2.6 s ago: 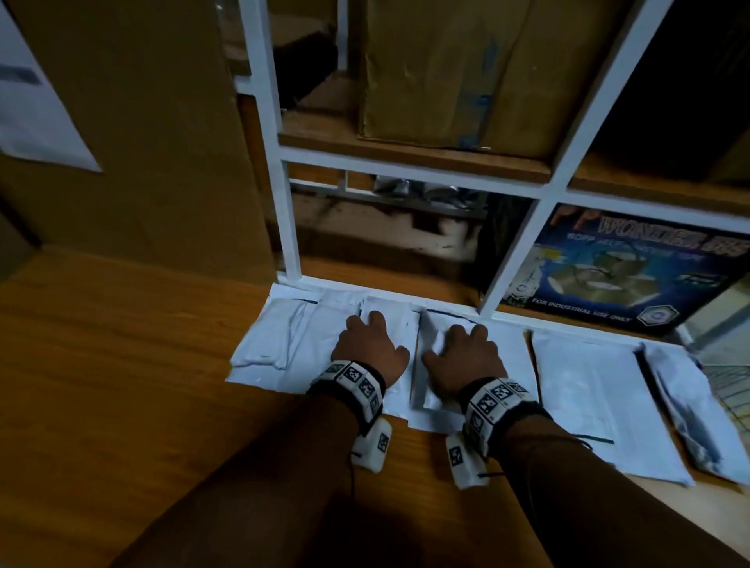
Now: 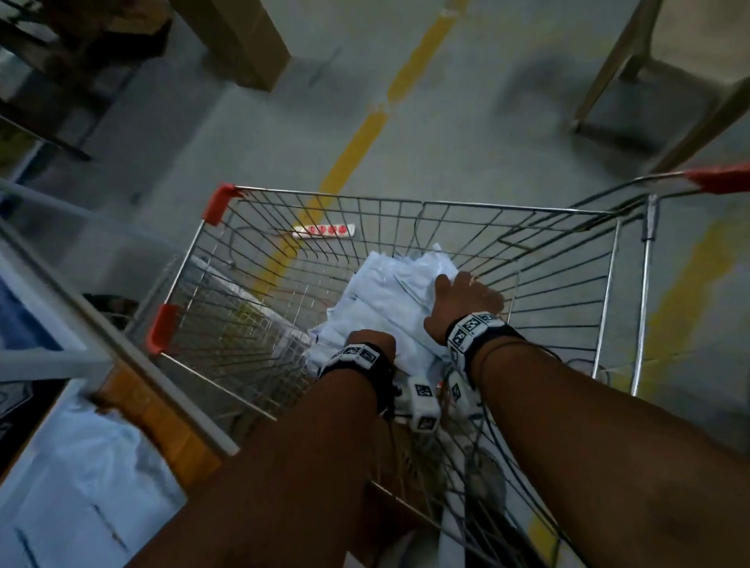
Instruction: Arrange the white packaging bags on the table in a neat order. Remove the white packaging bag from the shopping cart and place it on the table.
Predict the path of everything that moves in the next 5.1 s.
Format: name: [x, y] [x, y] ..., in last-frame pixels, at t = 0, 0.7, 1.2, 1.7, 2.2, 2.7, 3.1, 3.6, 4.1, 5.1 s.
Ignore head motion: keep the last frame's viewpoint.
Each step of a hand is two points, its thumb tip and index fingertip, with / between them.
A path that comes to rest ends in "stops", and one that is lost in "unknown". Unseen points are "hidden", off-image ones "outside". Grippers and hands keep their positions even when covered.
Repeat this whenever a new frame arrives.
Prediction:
white packaging bag: hidden [357, 320] [354, 310] [246, 343] outside outside outside outside stops
white packaging bag: [422, 293] [417, 298] [408, 289] [335, 290] [111, 482] [82, 527] [109, 526] [75, 559] stops
right hand: [434, 316]/[448, 285] [420, 314]/[436, 269] [409, 298]/[431, 253] [277, 373]/[295, 296] outside outside outside outside [336, 350]/[359, 304] unknown

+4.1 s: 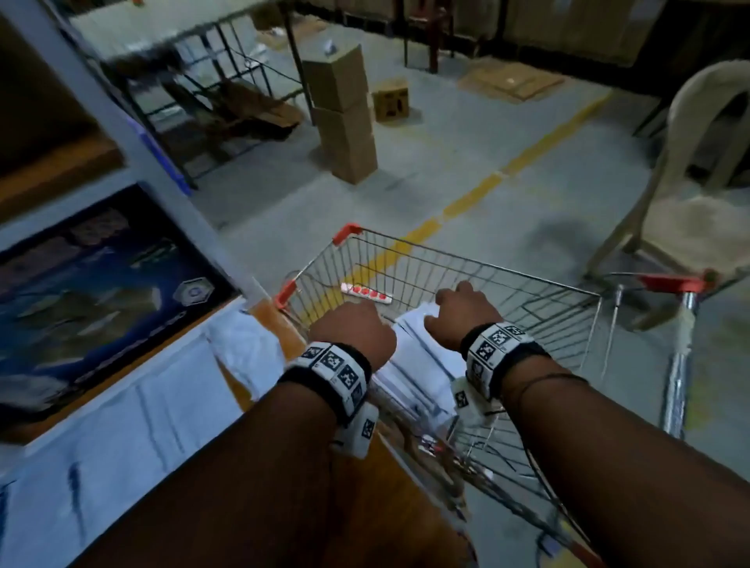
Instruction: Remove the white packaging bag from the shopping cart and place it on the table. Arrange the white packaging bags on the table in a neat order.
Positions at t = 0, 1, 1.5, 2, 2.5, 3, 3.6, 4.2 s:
white packaging bag: hidden hidden hidden [405, 332] [404, 296] [262, 335] [161, 422] [163, 410]
white packaging bag: hidden hidden [431, 339] [439, 336] [425, 310] [322, 302] [244, 355] [263, 355]

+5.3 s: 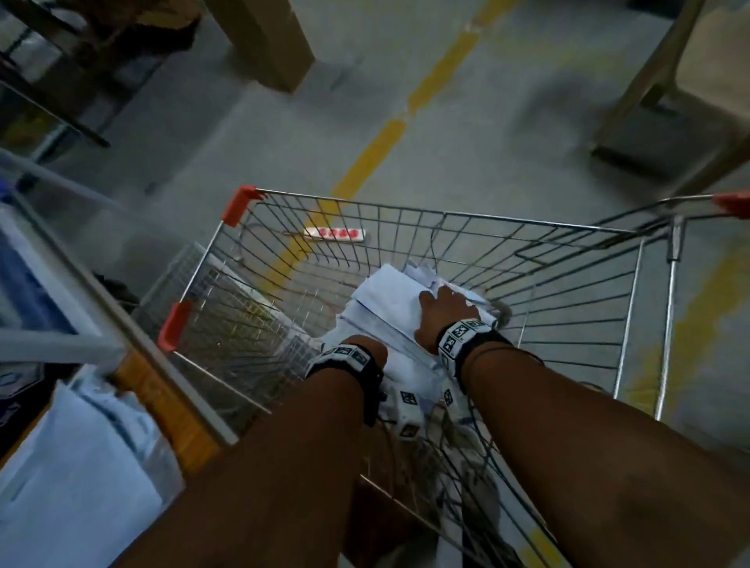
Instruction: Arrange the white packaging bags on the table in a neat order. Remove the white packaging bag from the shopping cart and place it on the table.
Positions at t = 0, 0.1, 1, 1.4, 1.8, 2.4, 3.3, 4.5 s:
white packaging bag: hidden hidden [364, 322] [340, 313] [343, 295] outside outside outside
white packaging bag: [398, 305] [398, 302] [403, 309] [406, 299] [368, 294] [54, 415] outside outside
right hand: [416, 330]/[426, 298] [415, 330]/[420, 296] [404, 325]/[428, 300] [406, 319]/[431, 285] [351, 304]/[377, 269] [36, 479]/[85, 359] outside outside

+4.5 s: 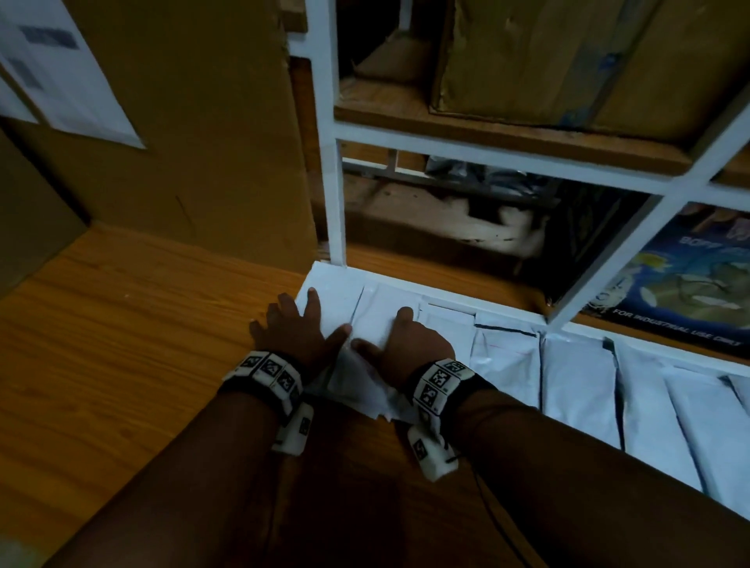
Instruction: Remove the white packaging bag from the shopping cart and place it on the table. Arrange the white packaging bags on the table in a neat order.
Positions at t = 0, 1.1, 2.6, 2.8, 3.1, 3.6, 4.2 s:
left hand: [350, 325]/[310, 290] outside outside outside outside outside outside
right hand: [357, 341]/[401, 322] outside outside outside outside outside outside

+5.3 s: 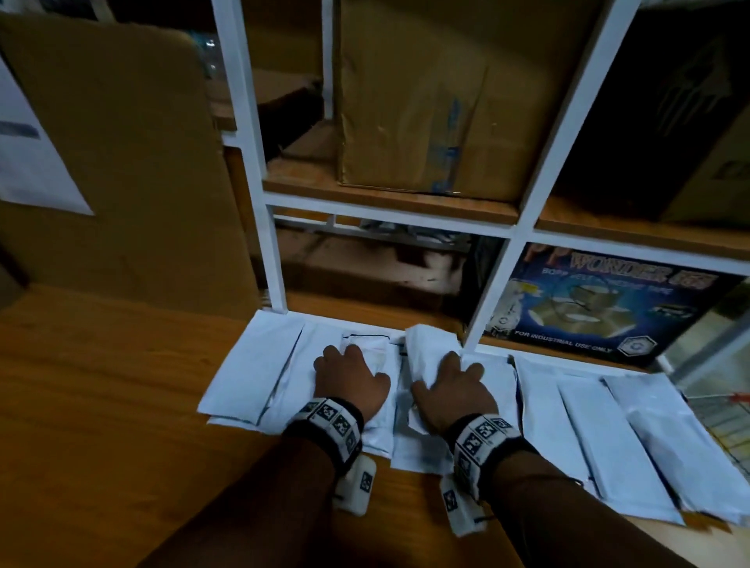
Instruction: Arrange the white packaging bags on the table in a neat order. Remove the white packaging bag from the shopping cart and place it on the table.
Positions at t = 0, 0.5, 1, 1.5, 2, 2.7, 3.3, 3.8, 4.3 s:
white packaging bag: [431, 369] [426, 394] [442, 392] stops
white packaging bag: hidden hidden hidden hidden hidden [746, 547] [741, 544] outside outside
left hand: [384, 371]/[354, 355] [391, 407]/[383, 367] [471, 377]/[459, 352] outside outside outside outside/[697, 541] outside outside
right hand: [415, 371]/[453, 353] [400, 414]/[411, 379] [490, 380]/[489, 362] outside outside outside outside outside outside

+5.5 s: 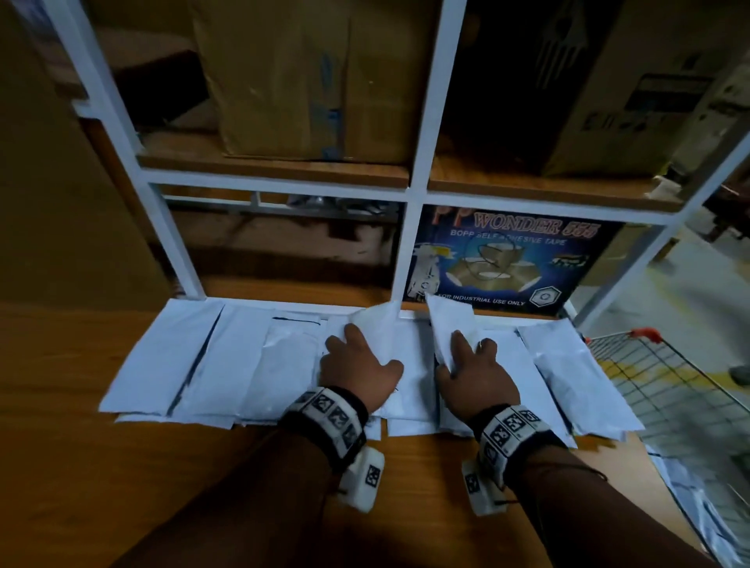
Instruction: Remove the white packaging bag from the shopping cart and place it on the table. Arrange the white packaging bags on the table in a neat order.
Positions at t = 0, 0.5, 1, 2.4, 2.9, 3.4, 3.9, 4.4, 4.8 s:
white packaging bag: [375, 345] [403, 360] [410, 364] stops
white packaging bag: [455, 345] [459, 364] stops
white packaging bag: hidden hidden hidden hidden [612, 452] [691, 430] [681, 355] [524, 360] [513, 363]
white packaging bag: hidden hidden hidden [654, 487] [652, 480] [718, 461] [730, 369] [576, 355] [569, 368]
left hand: [398, 361]/[350, 329] [436, 370]/[399, 333] [468, 351]/[429, 330] unknown
right hand: [440, 364]/[458, 335] [437, 396]/[442, 361] [481, 369]/[491, 343] [632, 510]/[649, 496] [647, 500]/[668, 504] [721, 467]/[736, 476] [726, 379]/outside [570, 355]/[600, 333] [565, 397]/[557, 362]

